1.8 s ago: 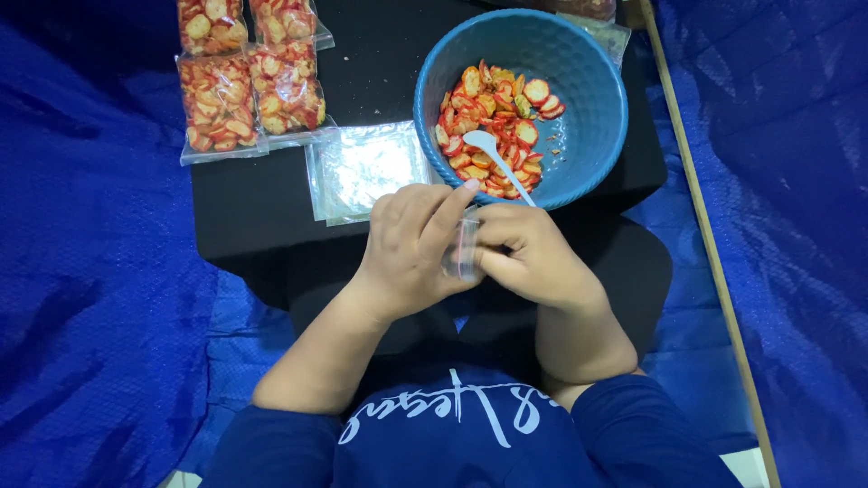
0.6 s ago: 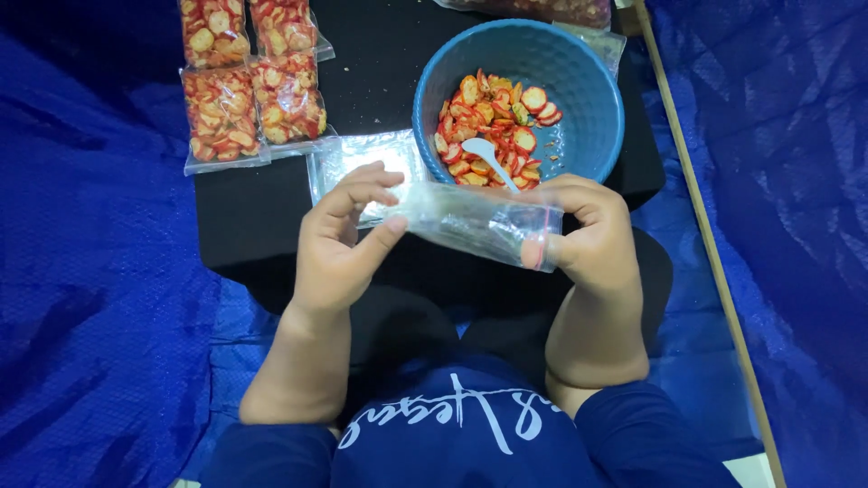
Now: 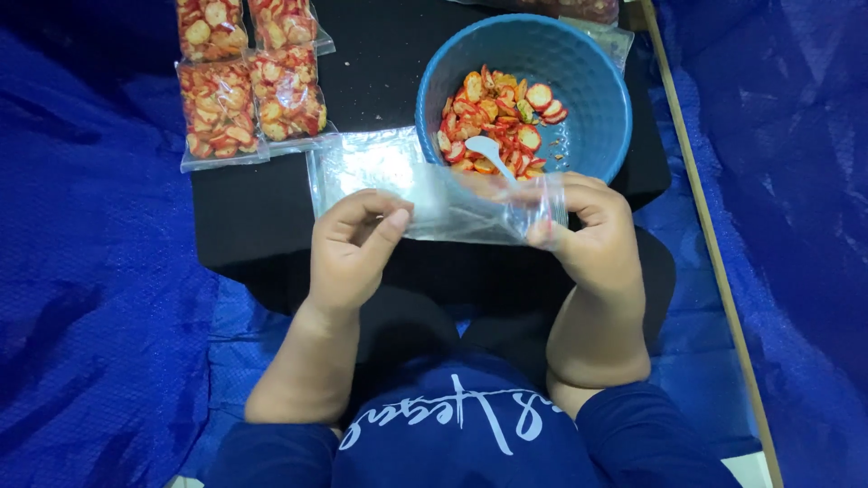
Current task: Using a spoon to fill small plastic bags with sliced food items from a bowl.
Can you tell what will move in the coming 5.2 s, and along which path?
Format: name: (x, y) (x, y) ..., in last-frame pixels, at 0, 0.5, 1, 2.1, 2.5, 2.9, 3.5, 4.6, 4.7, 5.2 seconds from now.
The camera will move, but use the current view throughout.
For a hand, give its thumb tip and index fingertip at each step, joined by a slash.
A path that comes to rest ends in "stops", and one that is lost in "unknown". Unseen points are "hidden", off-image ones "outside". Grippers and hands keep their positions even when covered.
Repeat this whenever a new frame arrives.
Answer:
small clear zip bag: (477, 209) (462, 226) (480, 233) (410, 163) (401, 168) (406, 178) (411, 182) stops
white plastic spoon: (494, 157) (494, 157) (494, 157) (503, 204) (582, 152) (549, 175) (544, 178) (576, 164) (597, 164) (535, 188)
left hand: (403, 215)/(405, 210) (386, 206)/(383, 189) (506, 256)/(483, 182) (436, 211)/(415, 102) (430, 225)/(400, 109) (433, 232)/(414, 118) (434, 228)/(416, 123) (437, 229)/(425, 123) stops
right hand: (516, 236)/(516, 204) (494, 259)/(511, 226) (470, 260)/(509, 231) (534, 215)/(533, 213) (632, 179)/(610, 161) (577, 183)/(567, 172) (587, 190)/(577, 180) (618, 183)/(607, 172) (632, 180)/(619, 168) (589, 202)/(575, 191)

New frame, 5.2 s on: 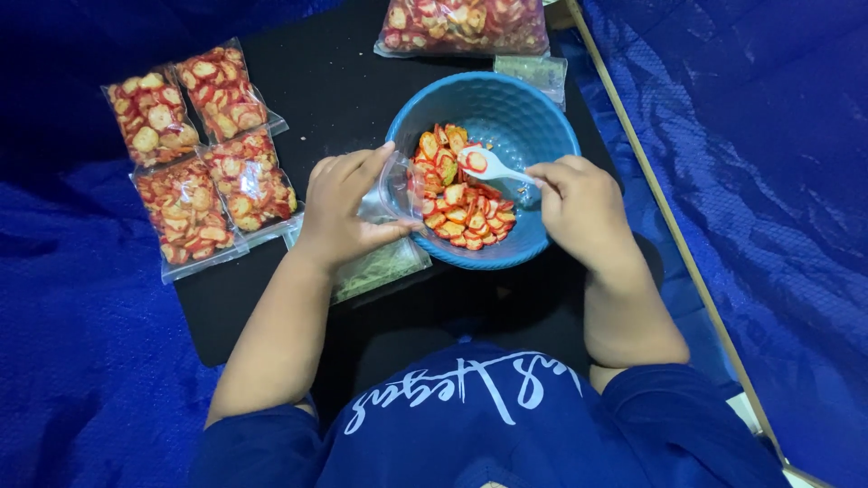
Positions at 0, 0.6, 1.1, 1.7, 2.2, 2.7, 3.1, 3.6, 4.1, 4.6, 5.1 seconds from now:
white plastic spoon: (495, 168) (449, 178) (436, 188) (430, 176) (470, 156) (490, 185) (490, 167) (450, 170) (490, 144) (537, 133) (498, 186)
right hand: (543, 182)/(530, 176) (500, 187)/(488, 181) (491, 198)/(476, 194) (485, 189)/(467, 187) (517, 172)/(507, 164) (526, 194)/(513, 186) (542, 182)/(527, 172) (521, 199)/(493, 181) (549, 167)/(522, 152) (585, 158)/(563, 143) (550, 193)/(531, 193)

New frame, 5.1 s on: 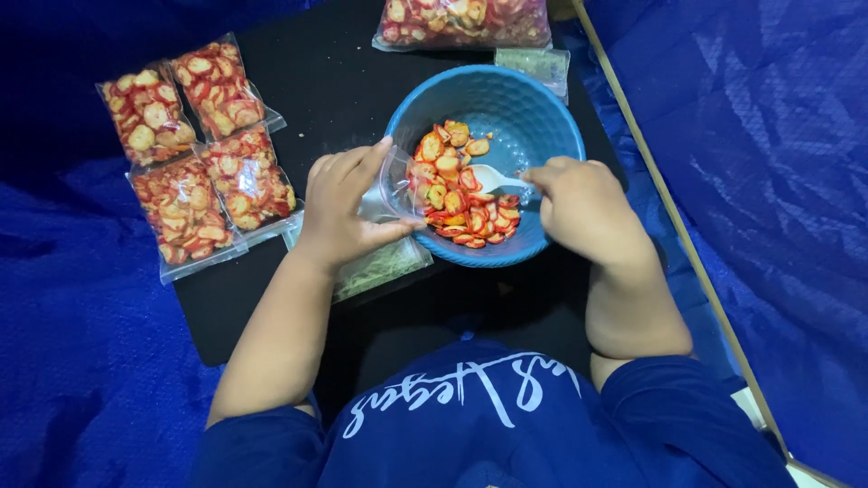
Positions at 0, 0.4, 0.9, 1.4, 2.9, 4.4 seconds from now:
white plastic spoon: (496, 182) (485, 158) (459, 149) (482, 167) (492, 179) (496, 223)
right hand: (549, 189)/(530, 189) (544, 178)/(523, 166) (537, 183)/(500, 158) (531, 187)/(509, 172) (544, 190)/(523, 178) (533, 209)/(525, 214)

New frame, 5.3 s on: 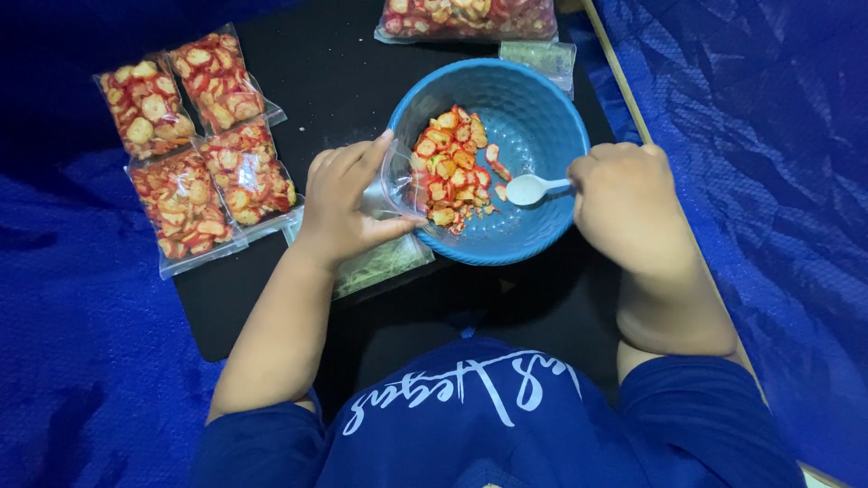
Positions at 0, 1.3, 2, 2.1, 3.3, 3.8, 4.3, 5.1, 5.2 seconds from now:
white plastic spoon: (538, 187) (444, 171) (506, 144) (522, 144) (476, 219) (486, 188) (441, 176) (470, 156) (489, 172)
right hand: (585, 174)/(577, 183) (502, 171)/(495, 175) (552, 148)/(547, 148) (571, 148)/(563, 150) (521, 215)/(510, 215) (549, 192)/(535, 190) (507, 179)/(493, 174) (541, 169)/(520, 161) (550, 170)/(534, 168)

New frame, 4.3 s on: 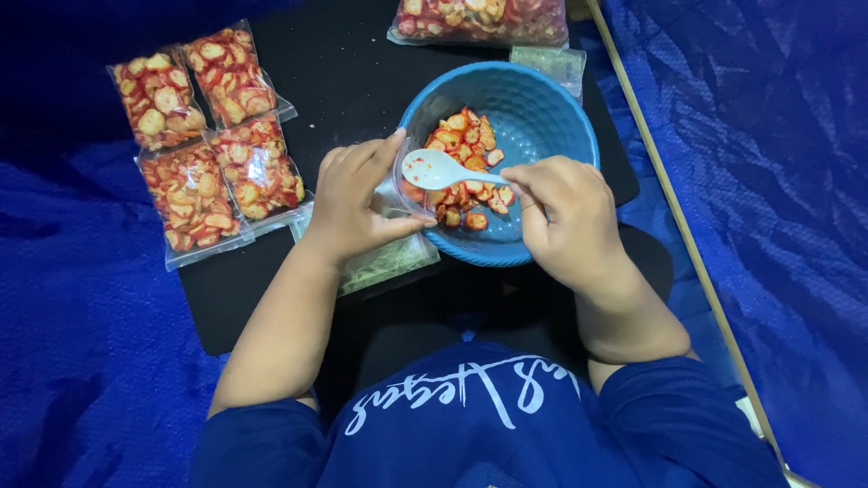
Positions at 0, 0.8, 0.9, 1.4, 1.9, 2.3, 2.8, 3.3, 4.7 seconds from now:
white plastic spoon: (450, 172) (480, 153) (497, 169) (498, 214) (495, 201) (499, 184) (453, 161) (549, 166) (500, 174)
right hand: (516, 176)/(502, 172) (551, 167)/(530, 159) (558, 169)/(543, 167) (546, 205)/(538, 206) (533, 198)/(530, 198) (560, 188)/(547, 186) (513, 175)/(505, 170) (589, 164)/(593, 165) (555, 170)/(552, 168)

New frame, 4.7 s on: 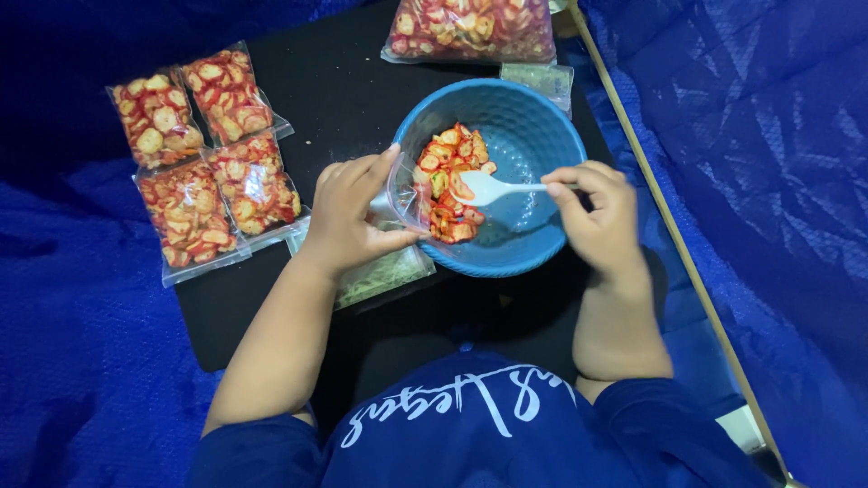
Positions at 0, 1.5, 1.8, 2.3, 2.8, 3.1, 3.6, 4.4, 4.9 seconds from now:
white plastic spoon: (494, 188) (487, 158) (427, 176) (519, 167) (500, 175) (506, 166) (437, 165) (516, 154) (493, 177)
left hand: (426, 237)/(399, 143) (424, 230)/(393, 135) (425, 226)/(389, 134) (419, 227)/(390, 135) stops
right hand: (546, 185)/(543, 183) (547, 157)/(540, 156) (485, 181)/(473, 180) (555, 167)/(556, 169) (540, 171)/(537, 173) (564, 168)/(555, 166) (510, 196)/(487, 189) (563, 164)/(555, 162) (536, 173)/(531, 173)

